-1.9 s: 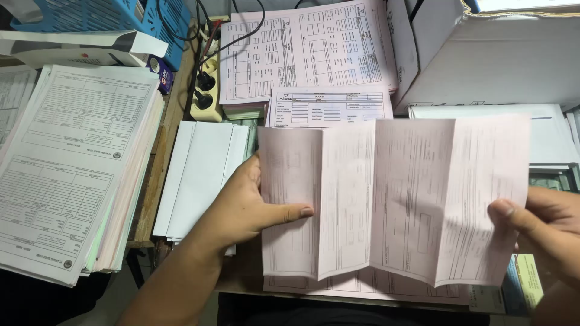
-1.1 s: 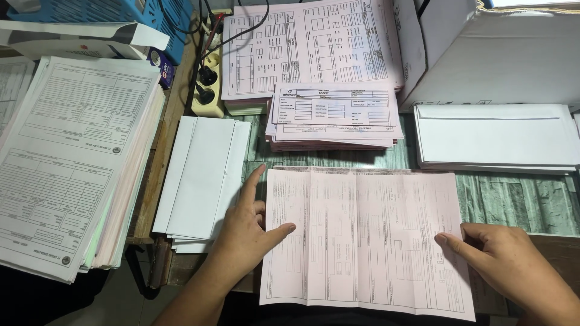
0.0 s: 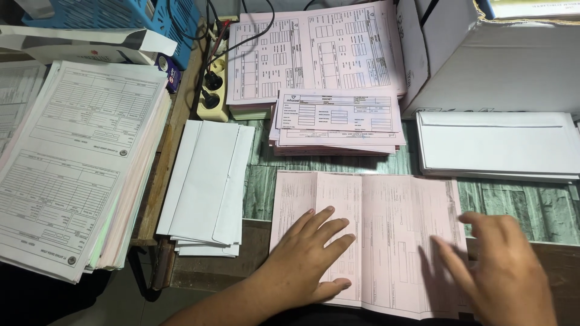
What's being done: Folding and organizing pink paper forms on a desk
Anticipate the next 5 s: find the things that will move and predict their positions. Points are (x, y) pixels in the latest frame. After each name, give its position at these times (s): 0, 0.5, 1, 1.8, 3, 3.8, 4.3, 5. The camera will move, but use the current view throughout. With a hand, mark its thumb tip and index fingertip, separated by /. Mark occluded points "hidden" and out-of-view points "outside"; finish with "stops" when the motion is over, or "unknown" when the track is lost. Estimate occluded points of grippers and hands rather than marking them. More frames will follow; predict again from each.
left hand: (348, 285)/(351, 238) (345, 283)/(348, 225) (347, 284)/(341, 213) (353, 286)/(338, 206) (338, 278)/(309, 199) (308, 242)/(273, 186) (319, 244)/(284, 190) (370, 265)/(348, 185)
right hand: (436, 249)/(465, 216) (379, 268)/(378, 216) (384, 267)/(391, 215) (378, 270)/(394, 211) (391, 265)/(416, 207) (432, 254)/(449, 205) (424, 255)/(439, 207) (389, 248)/(392, 187)

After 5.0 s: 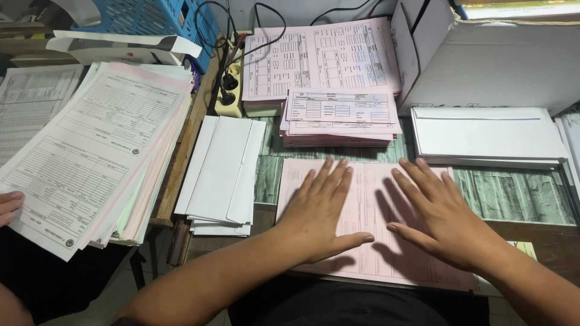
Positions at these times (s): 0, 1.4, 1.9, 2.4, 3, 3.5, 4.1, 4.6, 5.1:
left hand: (374, 237)/(352, 168) (365, 217)/(347, 154) (363, 215)/(347, 159) (361, 215)/(346, 161) (354, 218)/(343, 167) (353, 199)/(347, 156) (358, 199)/(345, 155) (335, 188)/(318, 171) (314, 183)/(307, 178)
right hand: (392, 227)/(392, 171) (384, 205)/(380, 169) (384, 205)/(380, 170) (389, 169)/(379, 139) (341, 154)/(342, 158) (398, 190)/(391, 171) (386, 191)/(399, 179) (436, 185)/(433, 185) (435, 194)/(449, 191)

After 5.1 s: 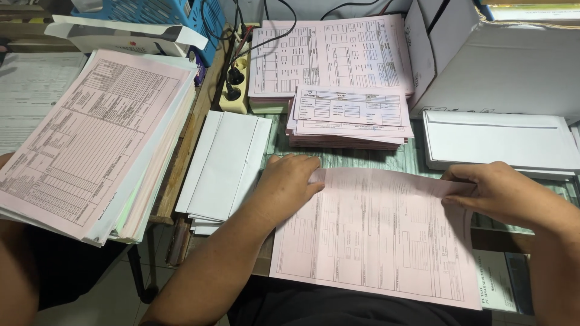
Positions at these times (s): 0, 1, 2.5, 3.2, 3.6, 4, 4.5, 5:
pink form with faint print: (373, 232) (381, 243) (381, 243) (381, 243) (381, 243) (381, 243) hidden hidden
pink docket form with boxes: (350, 107) (351, 107) (367, 173) (371, 163) (386, 162) (408, 198) (379, 233) (375, 231)
left hand: (322, 185)/(314, 179) (342, 173)/(339, 133) (366, 186)/(362, 156) (350, 178)/(354, 168) (344, 177)/(341, 133) (324, 198)/(321, 173) (311, 217)/(284, 159) (313, 218)/(299, 173)
right hand: (446, 201)/(462, 198) (393, 138)/(386, 110) (384, 201)/(383, 153) (396, 202)/(392, 151) (456, 165)/(452, 159) (515, 205)/(514, 191) (457, 240)/(473, 190) (466, 247)/(470, 183)

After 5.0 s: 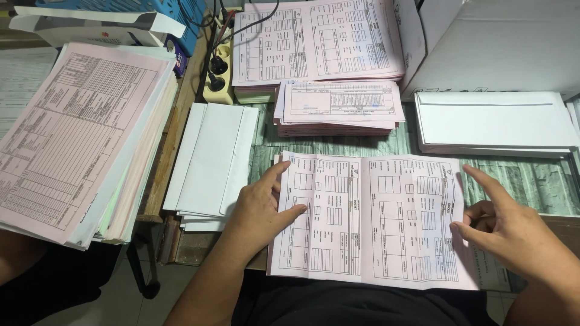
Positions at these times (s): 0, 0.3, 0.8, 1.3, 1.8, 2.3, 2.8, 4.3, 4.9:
pink form with dense grid: (341, 101) (341, 101) (341, 101) (341, 101) (341, 101) (341, 101) (341, 101) (358, 117) (415, 142)
left hand: (303, 208)/(288, 164) (301, 209)/(294, 177) (303, 210)/(295, 184) (302, 210)/(294, 182) (339, 232)/(362, 216) (377, 268)/(376, 238) (364, 261)/(329, 191) (322, 141)/(326, 132) (341, 184)/(343, 156)
right hand: (459, 230)/(463, 165) (458, 227)/(435, 192) (457, 226)/(434, 184) (456, 226)/(432, 186) (455, 227)/(435, 190) (374, 231)/(381, 187) (389, 239)/(407, 185) (399, 169)/(385, 157) (412, 166)/(403, 151)

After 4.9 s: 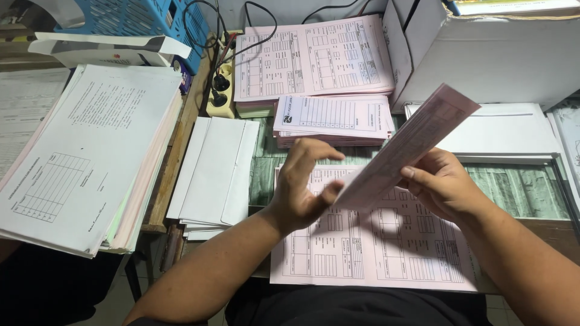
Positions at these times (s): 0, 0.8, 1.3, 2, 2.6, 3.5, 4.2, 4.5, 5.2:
pink form with dense grid: (406, 149) (382, 153) (363, 179) (360, 221) (368, 220) (361, 223) stops
pink form with black logo and table: (335, 116) (335, 116) (335, 116) (335, 116) (335, 116) (335, 116) (335, 116) (335, 116) (328, 130)
left hand: (337, 187)/(339, 163) (330, 160)/(335, 157) (277, 187)/(238, 106) (289, 223)/(279, 177) (289, 223)/(285, 192) (355, 260)/(354, 209) (335, 267)/(315, 197) (356, 281)/(348, 213) (347, 163)/(337, 151)
right hand: (405, 172)/(395, 158) (414, 169)/(411, 161) (475, 206)/(509, 126) (445, 228)/(428, 207) (450, 231)/(434, 205) (365, 243)/(369, 190) (377, 248)/(386, 188) (388, 220)/(384, 189) (382, 157)/(389, 149)

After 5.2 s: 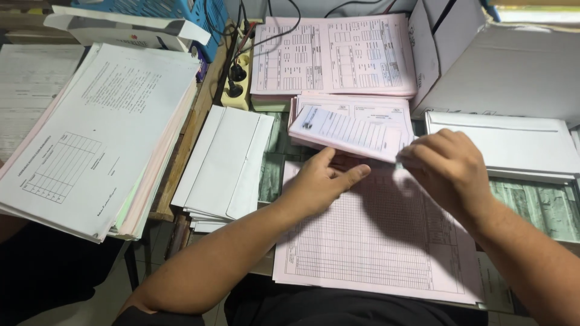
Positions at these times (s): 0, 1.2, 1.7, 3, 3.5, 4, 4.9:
pink form with black logo and table: (350, 132) (380, 141) (410, 186) (375, 227) stops
left hand: (366, 167)/(353, 153) (327, 147)/(322, 131) (298, 166)/(278, 126) (370, 259)/(378, 211) (367, 261)/(368, 190) (343, 262)/(327, 177) (340, 253)/(320, 186)
right hand: (399, 163)/(407, 155) (450, 138)/(436, 132) (533, 177)/(539, 195) (375, 238)/(377, 182) (382, 241)/(388, 183) (409, 234)/(422, 181) (413, 253)/(422, 206)

